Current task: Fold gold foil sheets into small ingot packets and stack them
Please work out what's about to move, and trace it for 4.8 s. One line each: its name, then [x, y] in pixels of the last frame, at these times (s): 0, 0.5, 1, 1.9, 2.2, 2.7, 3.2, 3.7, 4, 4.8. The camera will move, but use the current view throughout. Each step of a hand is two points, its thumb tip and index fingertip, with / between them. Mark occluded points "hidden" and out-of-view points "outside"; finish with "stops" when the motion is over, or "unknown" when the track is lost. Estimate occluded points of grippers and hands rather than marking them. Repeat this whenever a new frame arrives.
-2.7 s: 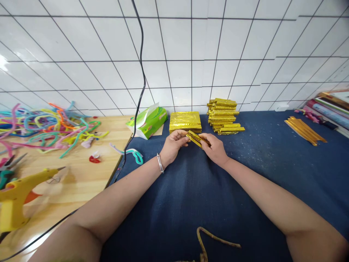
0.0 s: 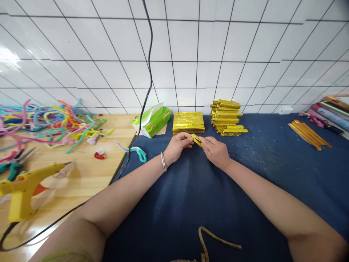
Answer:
folded gold foil sheet: [197, 140] [196, 140] [196, 139] [199, 134] [199, 133] [201, 136] [200, 136] stops
left hand: [193, 139]/[192, 139] [194, 139]/[191, 140] [194, 141]/[195, 132] [191, 138]/[191, 133] [190, 136]/[189, 132] [193, 139]/[196, 133] [194, 138]/[195, 134] stops
right hand: [204, 145]/[199, 138] [204, 146]/[198, 138] [205, 147]/[197, 139] [209, 140]/[211, 127] [211, 137]/[213, 133] [212, 137]/[211, 137] [211, 138]/[209, 138] [209, 139]/[206, 139] [209, 140]/[206, 138] [206, 143]/[204, 139]

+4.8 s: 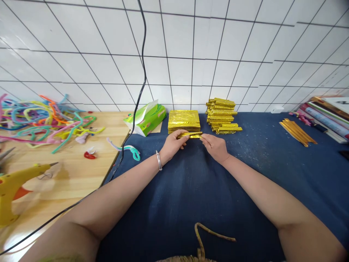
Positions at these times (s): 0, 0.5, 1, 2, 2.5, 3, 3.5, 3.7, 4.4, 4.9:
left hand: [189, 137]/[189, 133] [188, 137]/[188, 131] [188, 136]/[187, 130] [189, 137]/[189, 134] [189, 137]/[189, 135] [189, 137]/[189, 136] [190, 139]/[190, 136] [190, 139]/[189, 137] [190, 140]/[189, 138] [191, 144]/[194, 139]
right hand: [202, 140]/[200, 136] [201, 142]/[200, 137] [201, 143]/[199, 138] [202, 139]/[202, 142] stops

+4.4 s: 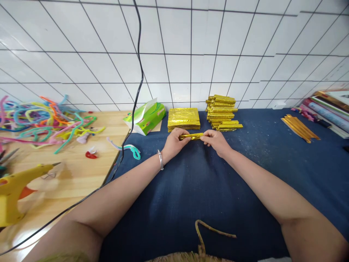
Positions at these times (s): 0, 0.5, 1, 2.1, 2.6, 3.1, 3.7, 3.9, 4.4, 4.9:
folded gold foil sheet: [194, 136] [196, 138] [197, 138] [198, 138] [198, 138] [198, 140] [195, 138] [195, 137] [196, 138] [192, 145]
left hand: [189, 138]/[189, 136] [191, 142]/[194, 137] [191, 143]/[194, 138] [194, 145]/[196, 140] [193, 146]/[195, 141] [194, 146]/[195, 143] [192, 142]/[194, 140] [193, 140]/[193, 137] stops

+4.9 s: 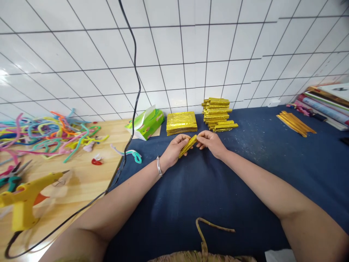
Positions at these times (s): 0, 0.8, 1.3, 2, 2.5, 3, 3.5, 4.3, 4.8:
left hand: [190, 140]/[191, 140] [195, 145]/[192, 142] [192, 146]/[192, 143] [192, 147]/[194, 144] [192, 147]/[193, 143] [192, 147]/[192, 142] [190, 147]/[191, 142] [189, 147]/[190, 147] [189, 148]/[190, 147]
right hand: [198, 138]/[198, 139] [198, 140]/[199, 142] [198, 141]/[199, 143] [198, 141]/[200, 142] [197, 140]/[198, 137] [196, 142]/[195, 136] [197, 141]/[195, 138] [195, 146]/[193, 145] [196, 146]/[193, 146]

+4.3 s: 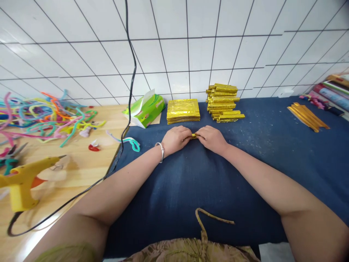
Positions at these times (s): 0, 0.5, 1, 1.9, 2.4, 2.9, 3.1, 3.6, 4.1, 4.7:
folded gold foil sheet: [194, 135] [192, 137] [193, 131] [187, 139] [191, 130] [192, 132] [191, 135] [187, 133] stops
left hand: [191, 138]/[192, 137] [191, 138]/[192, 137] [191, 135]/[190, 134] [192, 133]/[191, 133] [191, 135]/[187, 130] [193, 139]/[188, 134] [194, 141]/[191, 135] [193, 140]/[186, 138] [194, 143]/[184, 139] [193, 143]/[184, 140]
right hand: [198, 136]/[195, 136] [198, 137]/[195, 137] [197, 133]/[200, 130] [197, 132]/[198, 132] [194, 134]/[197, 127] [194, 137]/[193, 132] [195, 138]/[191, 133] [193, 139]/[192, 133] [193, 137]/[191, 134] [194, 139]/[195, 138]

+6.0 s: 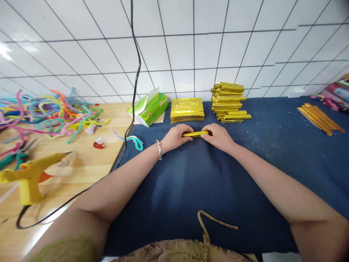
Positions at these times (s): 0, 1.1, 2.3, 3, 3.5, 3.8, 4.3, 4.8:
left hand: [193, 139]/[194, 134] [188, 140]/[191, 135] [188, 140]/[189, 137] [188, 139]/[189, 138] [188, 137]/[188, 137] [187, 136]/[187, 137] [187, 139]/[187, 135] [189, 136]/[190, 128]

